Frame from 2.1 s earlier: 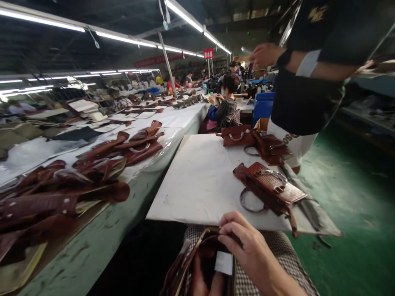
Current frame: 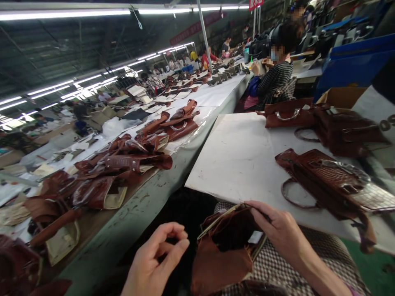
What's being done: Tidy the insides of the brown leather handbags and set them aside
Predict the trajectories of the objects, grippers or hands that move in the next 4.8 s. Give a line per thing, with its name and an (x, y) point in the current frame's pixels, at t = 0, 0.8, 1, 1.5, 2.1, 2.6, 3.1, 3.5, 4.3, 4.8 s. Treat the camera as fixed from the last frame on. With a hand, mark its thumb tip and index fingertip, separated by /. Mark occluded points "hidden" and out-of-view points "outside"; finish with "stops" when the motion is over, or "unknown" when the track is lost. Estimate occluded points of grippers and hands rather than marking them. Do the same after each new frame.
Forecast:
brown leather handbag: (227, 249) (226, 252) (226, 255) (225, 255) (229, 255) (230, 256) (231, 257) (233, 251) (239, 238) (231, 247)
left hand: (191, 240)/(187, 232) (207, 237)/(210, 230) (206, 236)/(209, 238) (216, 230)/(221, 224) (228, 227)/(230, 221) (228, 222)/(230, 229) (235, 223)/(234, 229) (234, 218)/(237, 222) (227, 192)/(227, 203) (221, 215)/(222, 222)
right hand: (253, 211)/(244, 206) (249, 214)/(239, 213) (249, 217)/(237, 215) (245, 221)/(233, 218) (245, 223)/(232, 219) (244, 225)/(232, 222) (245, 225)/(239, 211) (246, 216)/(241, 217) (291, 261)/(257, 260) (263, 270)/(259, 269)

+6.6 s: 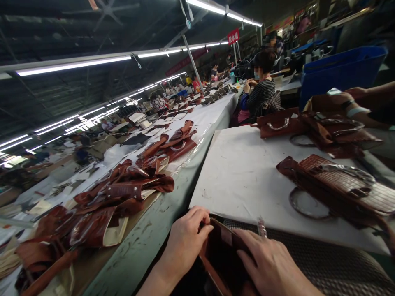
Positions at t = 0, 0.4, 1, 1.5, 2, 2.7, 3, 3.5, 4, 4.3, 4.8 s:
brown leather handbag: (225, 263) (222, 262) (224, 271) (229, 270) (230, 265) (237, 264) (235, 263) (236, 263) (236, 282) (232, 286) (238, 287)
left hand: (208, 227)/(208, 229) (205, 222)/(210, 228) (206, 229)/(210, 235) (209, 233)/(214, 240) (216, 235)/(215, 227) (220, 222)/(219, 228) (219, 220)/(217, 228) (219, 220)/(218, 227) (220, 238)/(218, 247) (220, 248)/(213, 237) (223, 253)/(217, 247)
right hand: (246, 252)/(232, 243) (244, 253)/(230, 243) (249, 248)/(233, 240) (253, 241)/(239, 234) (253, 244)/(240, 240) (249, 240)/(237, 226) (248, 237)/(236, 230) (250, 237)/(236, 230) (235, 262)/(232, 247) (231, 252)/(221, 245) (233, 249)/(220, 245)

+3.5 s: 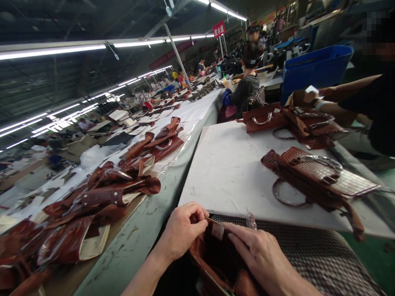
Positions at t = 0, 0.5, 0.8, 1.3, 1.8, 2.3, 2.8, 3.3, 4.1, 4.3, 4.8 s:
brown leather handbag: (219, 263) (218, 286) (213, 291) (220, 290) (223, 286) (225, 287) (230, 290) outside outside outside outside
left hand: (203, 222)/(202, 229) (203, 241)/(199, 252) (202, 252)/(194, 241) (206, 256)/(199, 250) (207, 248)/(206, 246) (207, 245)/(204, 252) (201, 253)/(203, 253) (204, 252)/(202, 262) (207, 266)/(209, 273) (207, 272)/(208, 280) (216, 281)/(210, 271)
right hand: (233, 235)/(221, 229) (216, 265)/(215, 248) (214, 254)/(204, 248) (215, 251)/(202, 249) (218, 247)/(207, 251) (219, 247)/(202, 244) (221, 248)/(208, 244) (214, 255)/(204, 233) (219, 259)/(210, 267) (219, 266)/(212, 276) (223, 256)/(216, 265)

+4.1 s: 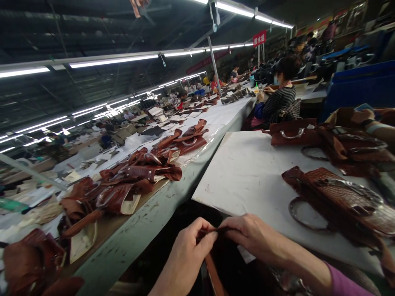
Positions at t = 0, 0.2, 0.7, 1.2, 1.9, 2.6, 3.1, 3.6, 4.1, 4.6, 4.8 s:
brown leather handbag: (235, 270) (231, 275) (231, 274) (226, 257) (227, 258) (229, 261) (231, 264) (233, 266) (233, 258) stops
left hand: (217, 232)/(217, 239) (216, 237)/(215, 244) (222, 243)/(219, 237) (222, 223)/(222, 224) (214, 225)/(220, 228) (216, 228)/(222, 238) (219, 233)/(226, 242) (221, 240)/(226, 245) (221, 226)/(222, 234) (219, 224)/(219, 234) (222, 223)/(216, 229)
right hand: (226, 234)/(218, 238) (225, 238)/(219, 244) (230, 234)/(222, 239) (238, 226)/(229, 227) (239, 231)/(231, 237) (239, 233)/(231, 235) (239, 232)/(230, 232) (239, 231)/(229, 229) (240, 228)/(226, 222) (229, 226)/(220, 220) (229, 224)/(222, 224)

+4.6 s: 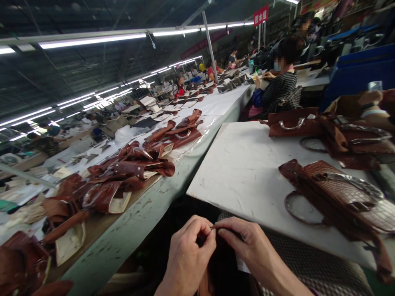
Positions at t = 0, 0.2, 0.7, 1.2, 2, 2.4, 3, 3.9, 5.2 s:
brown leather handbag: (225, 270) (224, 272) (224, 276) (226, 275) (226, 277) (226, 277) (223, 277) (225, 287) (232, 258)
left hand: (209, 230)/(209, 243) (212, 230)/(205, 237) (212, 241)/(215, 241) (215, 242)/(218, 238) (212, 251)/(211, 247) (217, 238)/(215, 249) (210, 247)/(211, 245) (209, 253)/(214, 251) (207, 294)/(203, 222)
right hand: (220, 231)/(211, 225) (220, 229)/(213, 229) (223, 229)/(216, 231) (225, 225)/(221, 233) (225, 230)/(222, 242) (224, 232)/(220, 240) (222, 233)/(219, 242) (218, 239)/(213, 243) unknown

